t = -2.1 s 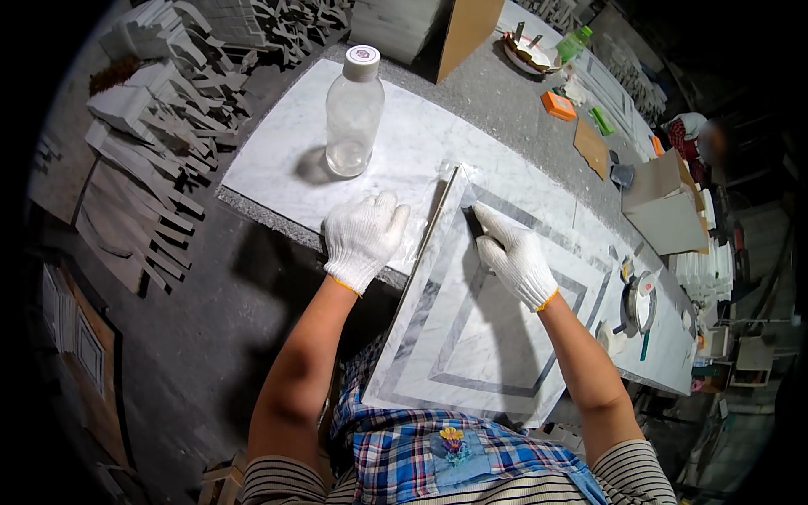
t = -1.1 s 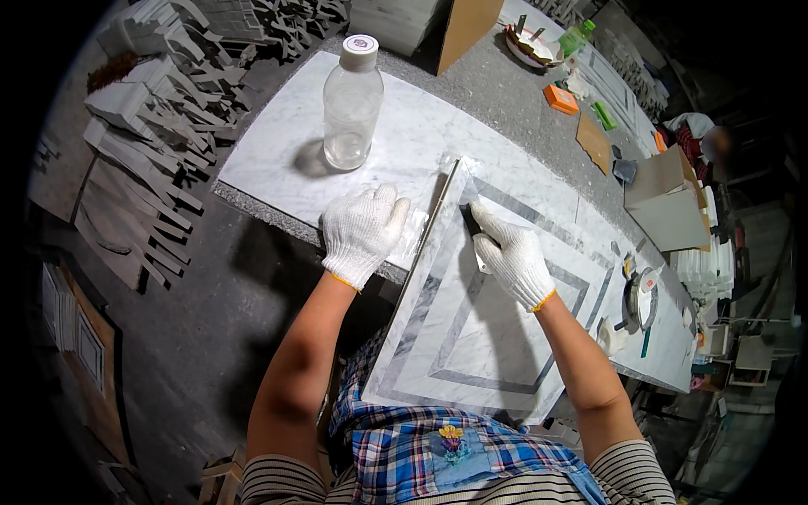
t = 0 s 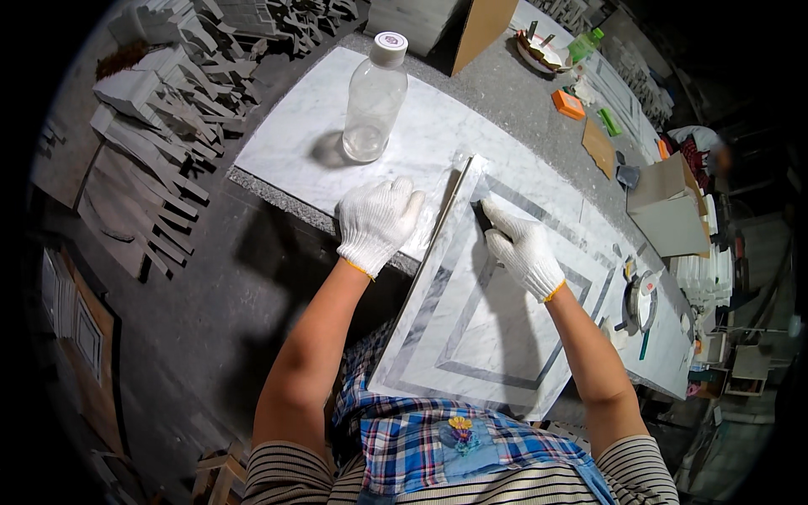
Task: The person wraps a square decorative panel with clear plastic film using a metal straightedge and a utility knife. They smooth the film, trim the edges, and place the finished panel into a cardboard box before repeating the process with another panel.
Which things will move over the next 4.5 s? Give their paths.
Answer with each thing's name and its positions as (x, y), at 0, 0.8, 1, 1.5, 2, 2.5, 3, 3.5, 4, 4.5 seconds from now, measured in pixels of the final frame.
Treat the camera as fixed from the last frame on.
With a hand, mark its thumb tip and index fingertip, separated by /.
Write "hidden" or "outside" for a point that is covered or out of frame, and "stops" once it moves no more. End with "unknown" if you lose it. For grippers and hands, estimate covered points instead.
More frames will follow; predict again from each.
dark utility knife blade: (482, 217) (484, 219) (485, 219) (481, 219) (482, 221) (478, 223) (481, 224) (477, 230) (482, 255) (434, 288)
left hand: (419, 191)/(403, 199) (417, 191)/(402, 199) (416, 192)/(402, 198) (417, 191)/(403, 198) (418, 192)/(402, 198) (417, 192)/(401, 198) (419, 192)/(403, 199) (417, 191)/(402, 198) (420, 189)/(405, 196) (447, 308)/(437, 286)
right hand: (494, 234)/(486, 207) (499, 233)/(483, 210) (498, 231)/(484, 204) (495, 236)/(480, 210) (498, 234)/(482, 211) (491, 239)/(481, 213) (493, 237)/(480, 211) (495, 243)/(475, 217) (486, 265)/(489, 226) (445, 319)/(439, 302)

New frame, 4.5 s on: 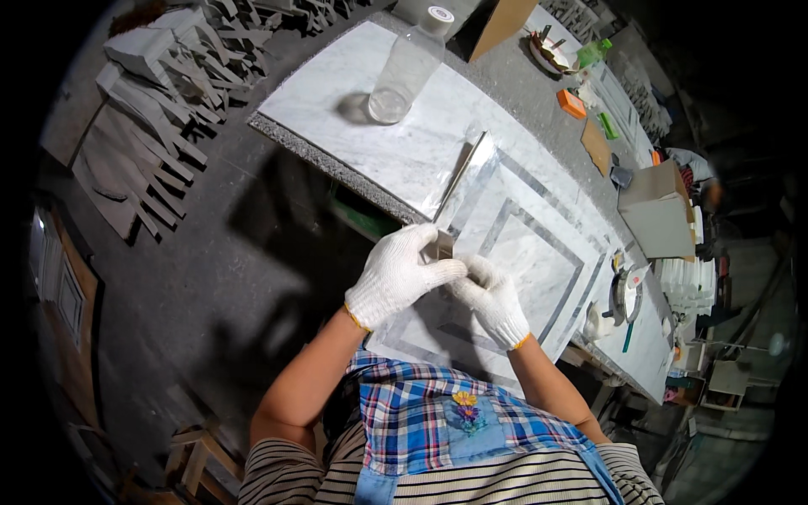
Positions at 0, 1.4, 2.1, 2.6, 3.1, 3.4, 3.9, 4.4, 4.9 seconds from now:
dark utility knife blade: (442, 246) (474, 205) (472, 205) (435, 203) (453, 219) (446, 218) (522, 249) (611, 281) (603, 280)
left hand: (455, 264)/(445, 244) (418, 143)/(404, 138) (421, 145)/(406, 140) (413, 142)/(402, 138) (408, 140)/(398, 133) (459, 227)/(449, 227) (401, 177)/(397, 198) (402, 156)/(378, 133) (410, 83)/(352, 39)
right hand: (450, 278)/(444, 263) (463, 223)/(484, 196) (462, 221)/(479, 197) (430, 228)/(446, 192) (452, 247)/(447, 235) (451, 250)/(444, 247) (528, 270)/(520, 261) (605, 288)/(604, 285) (582, 317)/(598, 303)

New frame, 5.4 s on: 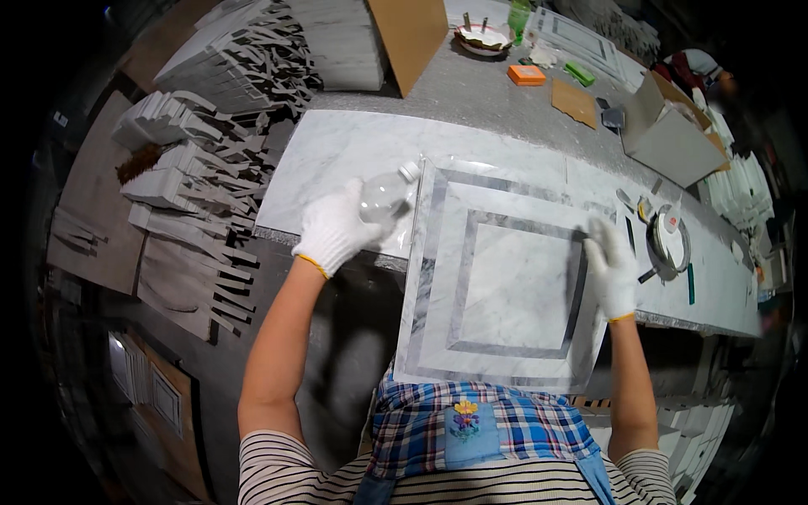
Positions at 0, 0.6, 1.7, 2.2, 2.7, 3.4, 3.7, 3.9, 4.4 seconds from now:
clear plastic bottle with white cap: (381, 196) (394, 212) (333, 148) stops
crumpled white cloth: (597, 234) (445, 169) (412, 196) (402, 247) (403, 237) (438, 167) (440, 173) (428, 184) (528, 157)
left hand: (390, 222)/(357, 189) (392, 228)/(371, 215) (368, 172)/(327, 158) (330, 191)/(310, 180) (331, 191)/(314, 181) (332, 191)/(316, 181) (333, 192)/(317, 181) (330, 194)/(315, 184) (323, 191)/(311, 185)
right hand: (595, 244)/(602, 221) (461, 187)/(451, 171) (439, 216)/(428, 201) (442, 254)/(420, 236) (437, 246)/(421, 227) (461, 183)/(455, 170) (463, 185)/(456, 174) (449, 200)/(443, 184) (523, 171)/(527, 163)

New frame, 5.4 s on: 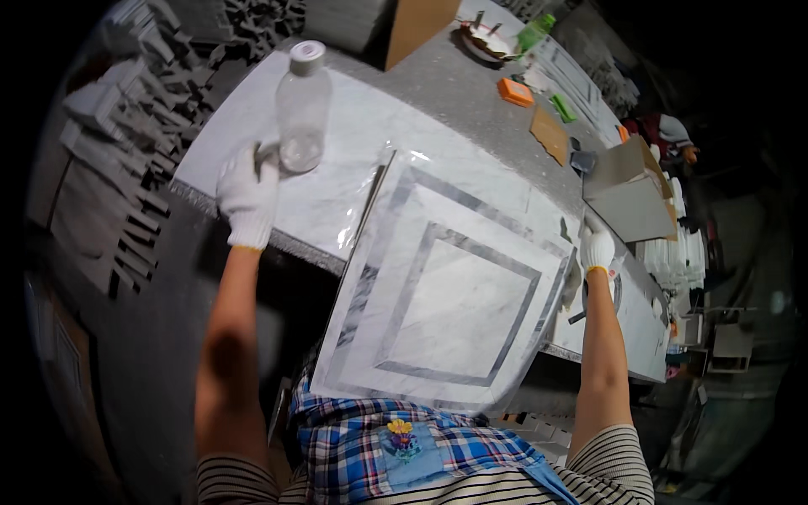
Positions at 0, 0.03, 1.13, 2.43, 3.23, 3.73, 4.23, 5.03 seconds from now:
small gray sandpaper piece: hidden hidden (387, 198) (407, 161) (402, 164) (407, 181) (393, 212) (455, 206)
right hand: (578, 225)/(577, 214) (577, 218)/(574, 204) (412, 215)/(398, 190) (424, 188)/(414, 164) (420, 189)/(412, 169) (424, 202)/(416, 182) (415, 230)/(404, 207) (459, 221)/(443, 216)

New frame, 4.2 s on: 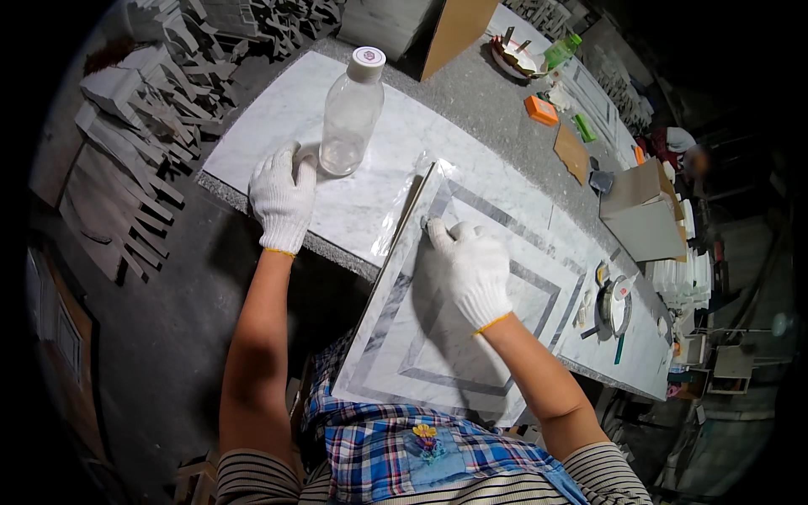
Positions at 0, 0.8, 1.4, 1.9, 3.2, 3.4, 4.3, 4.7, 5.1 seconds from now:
clear plastic bottle with white cap: (352, 114) (352, 114) (352, 114) (397, 182) (320, 105) stops
small gray sandpaper piece: (431, 223) (492, 223) (447, 193) (483, 218) (443, 177) (429, 198) (432, 204) (438, 202) (443, 188)
left hand: (308, 157)/(292, 144) (307, 154)/(293, 142) (355, 163)/(290, 104) (377, 200)/(367, 161) (349, 138)/(293, 98) (334, 152)/(276, 115) (401, 320)/(375, 306) stops
right hand: (450, 243)/(441, 220) (495, 238)/(478, 231) (459, 218)/(457, 197) (492, 230)/(489, 218) (452, 211)/(448, 187) (442, 223)/(437, 197) (449, 221)/(439, 198) (452, 221)/(444, 200) (456, 214)/(449, 195)

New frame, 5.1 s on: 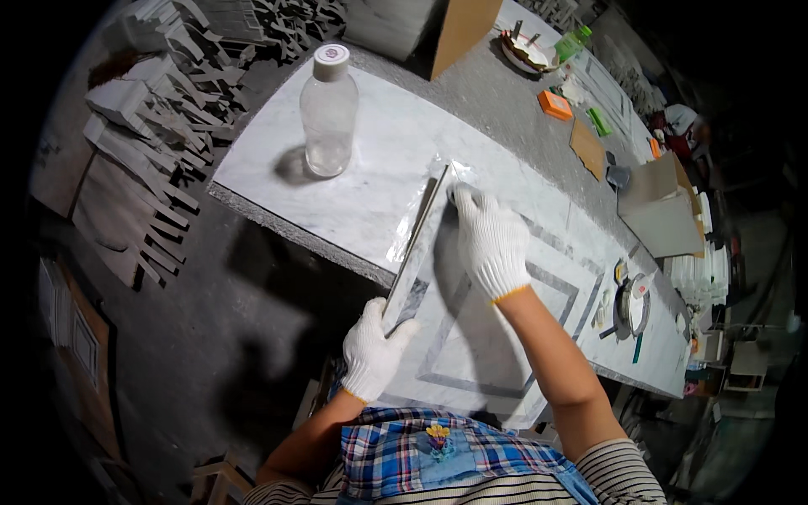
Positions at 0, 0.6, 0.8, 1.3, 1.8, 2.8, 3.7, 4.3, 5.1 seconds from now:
small gray sandpaper piece: (454, 191) (449, 207) (453, 179) (460, 197) (459, 187) (457, 183) (477, 180) (455, 166) (458, 168)
right hand: (470, 217)/(461, 197) (464, 225)/(456, 202) (470, 210)/(464, 188) (474, 220)/(468, 199) (474, 214)/(465, 193) (475, 206)/(468, 184) (490, 204)/(484, 182) (478, 193)/(466, 173) (477, 196)/(463, 172)

